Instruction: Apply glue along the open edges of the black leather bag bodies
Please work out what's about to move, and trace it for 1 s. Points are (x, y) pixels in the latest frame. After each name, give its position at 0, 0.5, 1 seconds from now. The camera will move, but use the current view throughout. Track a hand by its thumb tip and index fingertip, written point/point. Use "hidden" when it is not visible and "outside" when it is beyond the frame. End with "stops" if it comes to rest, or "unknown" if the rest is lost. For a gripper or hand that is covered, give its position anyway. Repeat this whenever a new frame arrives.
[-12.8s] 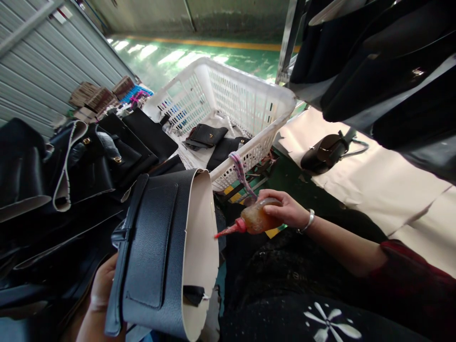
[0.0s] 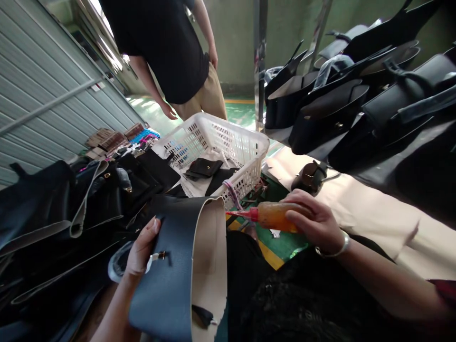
glue bottle with red nozzle: (274, 216) (259, 207) (259, 218)
right hand: (283, 210)/(282, 207) (262, 205)/(263, 202) (264, 214)/(263, 212)

